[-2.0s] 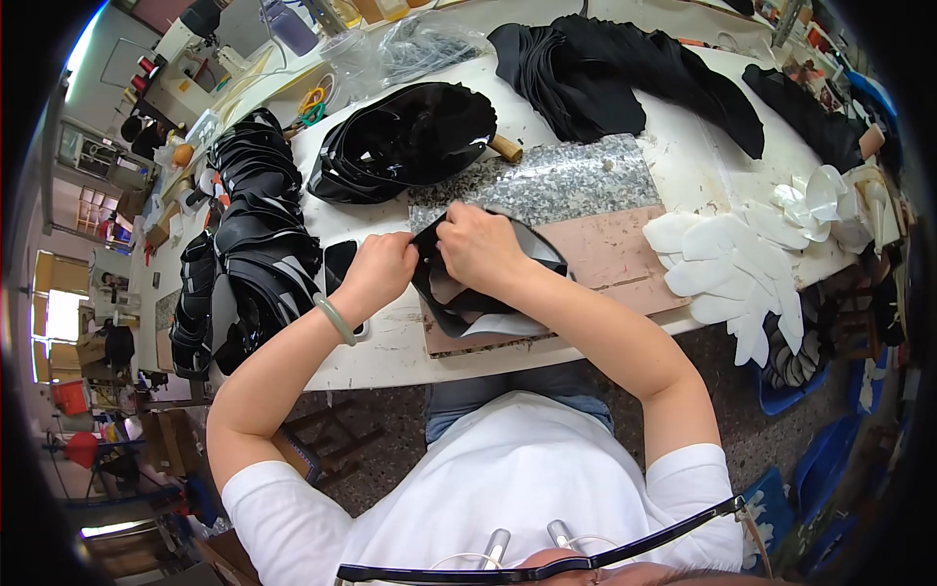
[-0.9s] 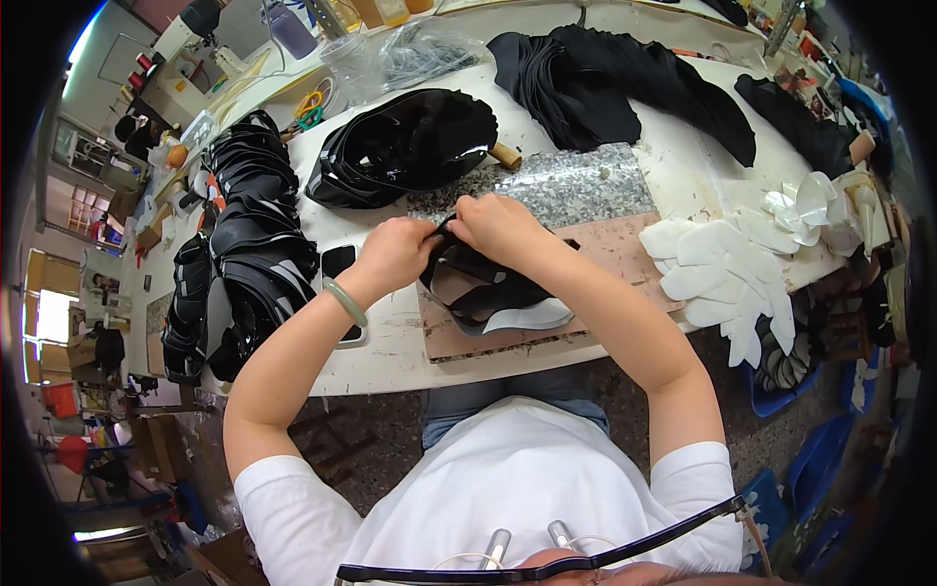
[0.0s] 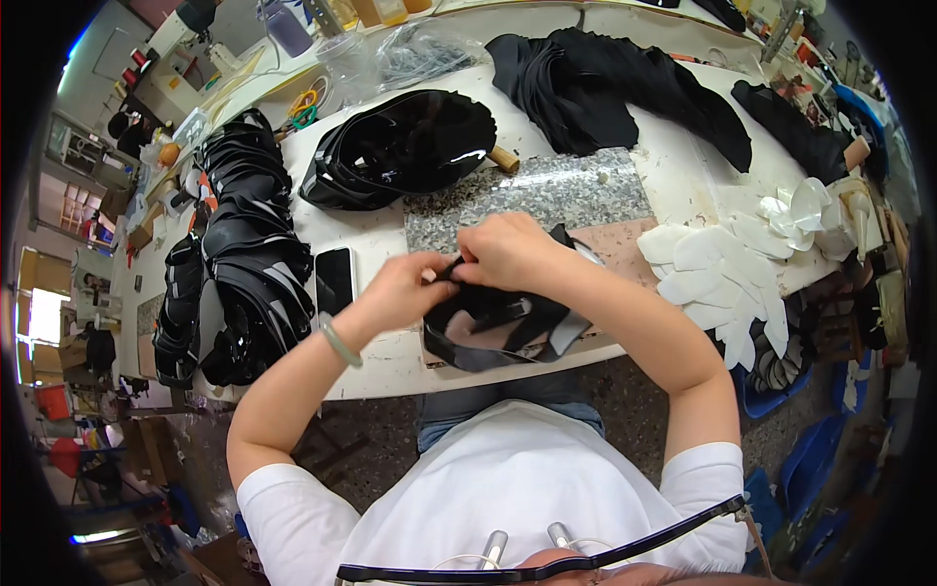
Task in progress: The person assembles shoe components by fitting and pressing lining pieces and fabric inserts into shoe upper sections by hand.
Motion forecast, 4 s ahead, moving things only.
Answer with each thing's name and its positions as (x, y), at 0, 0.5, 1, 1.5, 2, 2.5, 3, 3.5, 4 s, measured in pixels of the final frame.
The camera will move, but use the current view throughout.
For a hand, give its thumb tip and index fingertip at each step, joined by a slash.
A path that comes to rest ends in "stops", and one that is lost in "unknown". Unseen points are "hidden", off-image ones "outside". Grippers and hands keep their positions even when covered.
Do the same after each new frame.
black shoe upper with black lining: (501, 311) (523, 390) (528, 395) (523, 330) (532, 331) (533, 332) (531, 338) (535, 331) (539, 324)
left hand: (453, 291)/(453, 272) (484, 382)/(492, 385) (495, 399)/(510, 370) (479, 328)/(483, 319) (481, 339)/(469, 317) (479, 341)/(482, 313) (512, 305)/(523, 260) (510, 325)/(529, 277) (513, 315)/(518, 258)
right hand: (467, 275)/(480, 264) (510, 359)/(525, 344) (509, 359)/(521, 343) (533, 293)/(517, 281) (514, 291)/(530, 265) (519, 291)/(542, 268) (545, 300)/(533, 278) (564, 330)/(567, 289) (571, 296)/(585, 304)

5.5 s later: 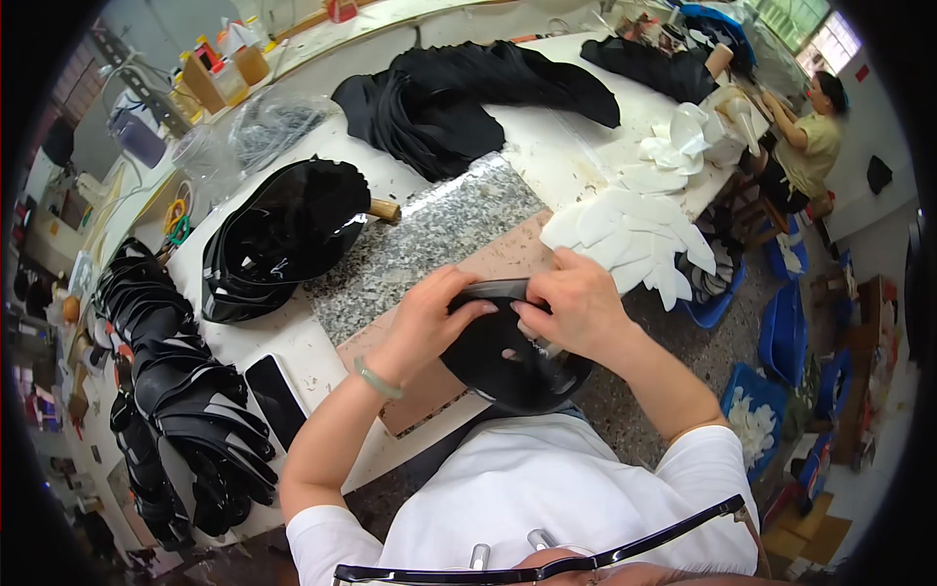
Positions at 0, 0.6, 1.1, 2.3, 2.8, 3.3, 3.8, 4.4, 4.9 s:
black shoe upper with black lining: (512, 349) (451, 324) (452, 315) (433, 291) (418, 319) (438, 270) (431, 297) (423, 312) (425, 310)
left hand: (487, 312)/(486, 281) (407, 374)/(389, 358) (466, 253)/(491, 218) (394, 353)/(346, 296) (388, 366)/(338, 301) (397, 332)/(349, 284) (375, 338)/(339, 297) (370, 348)/(344, 302) (371, 342)/(345, 300)
right hand: (517, 311)/(540, 303) (399, 315)/(400, 312) (397, 329)/(395, 323) (424, 325)/(414, 315) (452, 362)/(435, 350) (409, 305)/(409, 299) (448, 351)/(438, 341) (460, 344)/(436, 331) (461, 345)/(437, 332)

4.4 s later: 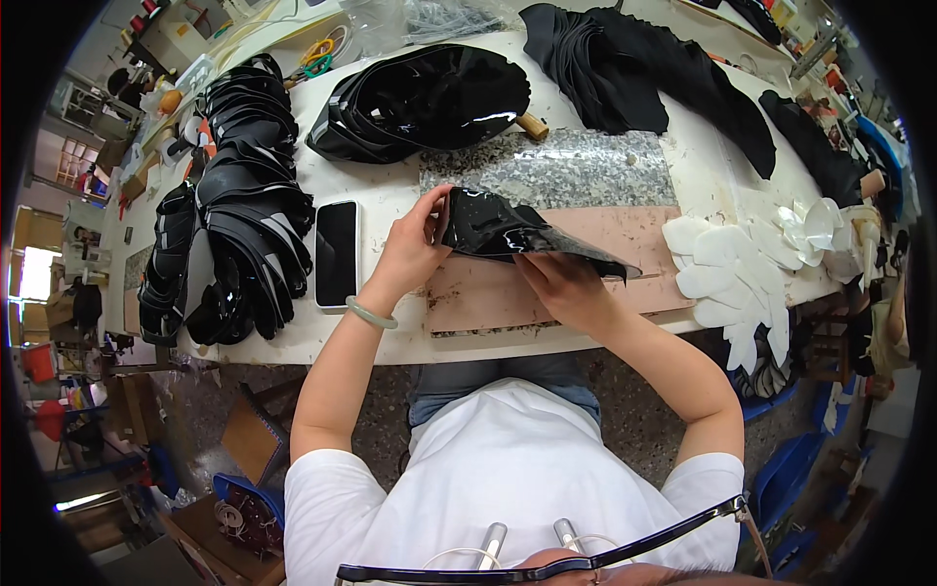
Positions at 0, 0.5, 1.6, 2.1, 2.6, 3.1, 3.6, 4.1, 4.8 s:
black shoe upper with black lining: (520, 234) (523, 234) (564, 209) (565, 202) (560, 208) (555, 215) (553, 222) (549, 222) (544, 227)
left hand: (451, 243)/(450, 187) (455, 237)/(452, 187) (506, 258)/(525, 227) (528, 269)/(541, 248) (550, 261)/(551, 237) (547, 268)/(552, 232) (537, 273)/(542, 252) (490, 277)/(512, 257) (448, 249)/(463, 232)
right hand: (538, 282)/(523, 257) (538, 284)/(523, 260) (552, 278)/(552, 229) (570, 280)/(572, 243) (568, 252)/(568, 242) (583, 271)/(575, 251) (584, 296)/(575, 270) (534, 305)/(527, 249) (571, 316)/(551, 260)

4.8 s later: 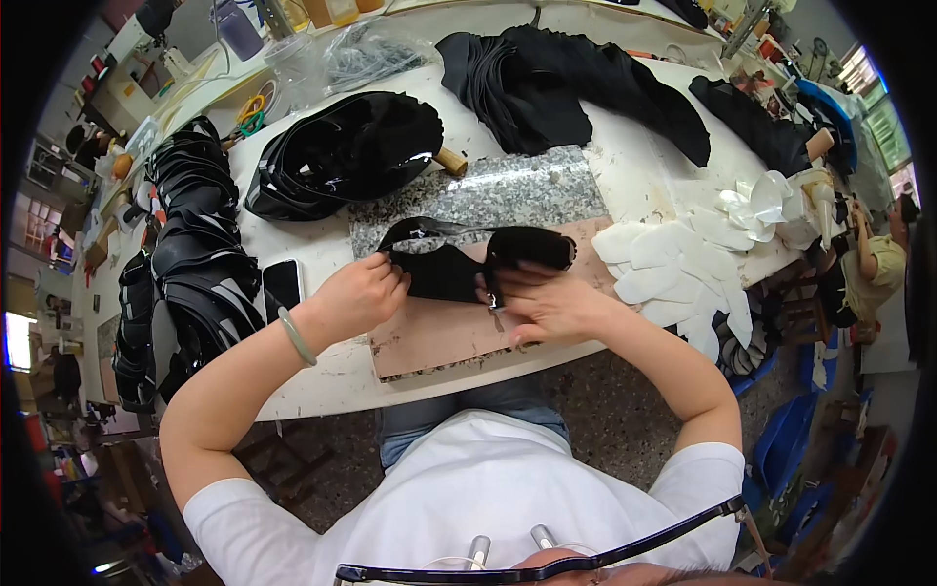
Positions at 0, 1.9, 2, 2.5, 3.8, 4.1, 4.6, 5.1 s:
black shoe upper with black lining: (476, 261) (425, 237) (436, 243) (408, 244) (474, 308) (485, 323) (464, 332) (458, 293)
left hand: (387, 296)/(399, 277) (356, 226)/(403, 212) (353, 204)/(412, 184) (310, 207)/(361, 180) (469, 374)/(472, 352) (488, 370)/(497, 361) (455, 332)/(465, 312) (439, 330)/(440, 304)
right hand: (515, 342)/(488, 291) (458, 280)/(468, 250) (461, 258)/(475, 244) (458, 303)/(473, 284) (500, 405)/(510, 394) (524, 408)/(533, 404) (528, 386)/(532, 372) (505, 305)/(506, 281)

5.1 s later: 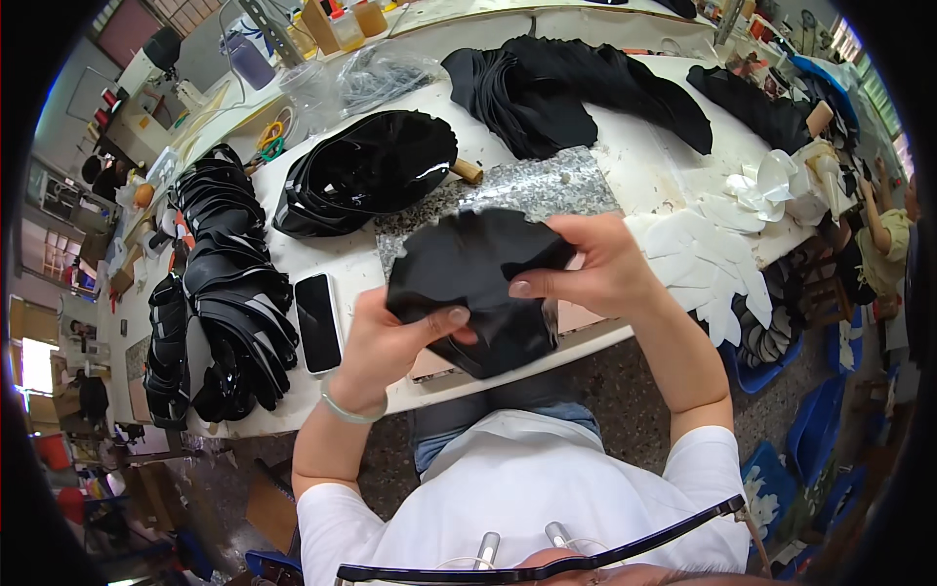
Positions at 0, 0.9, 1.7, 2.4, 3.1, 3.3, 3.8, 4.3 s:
black shoe upper with black lining: (480, 286) (496, 298) (497, 297) (502, 299) (494, 286) (488, 280) (503, 329) outside
left hand: (464, 322)/(464, 298) (489, 340)/(483, 261) (493, 340)/(472, 255) (495, 366)/(510, 333) (499, 367)/(531, 343) (484, 354)/(505, 332) (434, 325)/(423, 312) (305, 358)/(295, 324)
right hand: (525, 293)/(524, 271) (501, 295)/(500, 281) (524, 314)/(502, 303) (494, 291)/(501, 269) (522, 331)/(521, 280) (527, 341)/(514, 292) (558, 359)/(553, 332) (614, 13)/outside

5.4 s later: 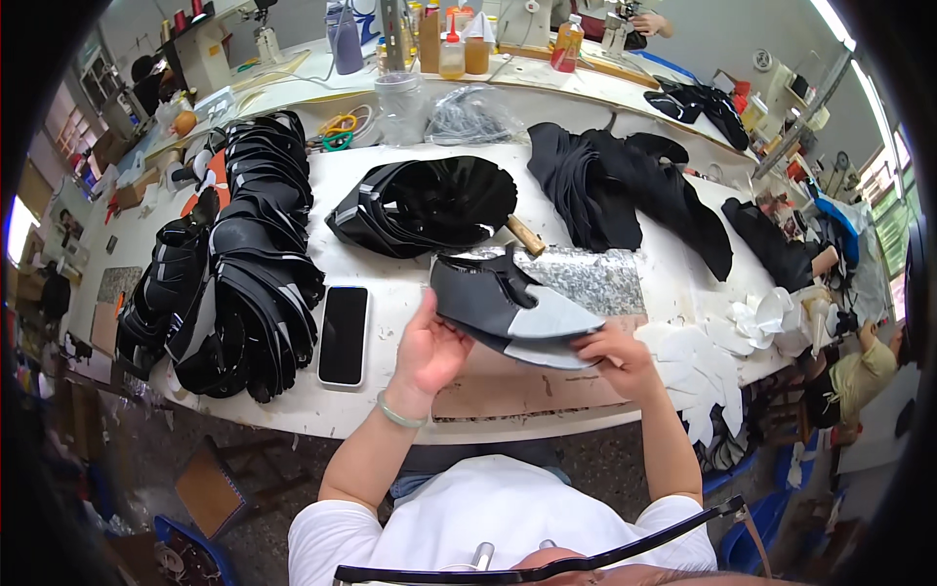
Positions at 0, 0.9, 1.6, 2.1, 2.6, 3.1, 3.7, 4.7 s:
black shoe upper with grey toe lining: (512, 311) (474, 211) (544, 193) (671, 193) (505, 297) (510, 336) (525, 353) (509, 316)
left hand: (423, 289)/(463, 289) (430, 156)/(428, 143) (432, 209)/(428, 205) (403, 194)/(399, 191) (412, 308)/(500, 278) (514, 385)/(517, 336) (527, 442)/(534, 388) (672, 388)/(676, 355)
right hand: (604, 361)/(589, 353) (514, 187)/(509, 177) (620, 190)/(622, 173) (673, 221)/(676, 210) (580, 334)/(572, 325) (594, 383)/(586, 362) (554, 440)/(559, 431) (680, 345)/(692, 331)

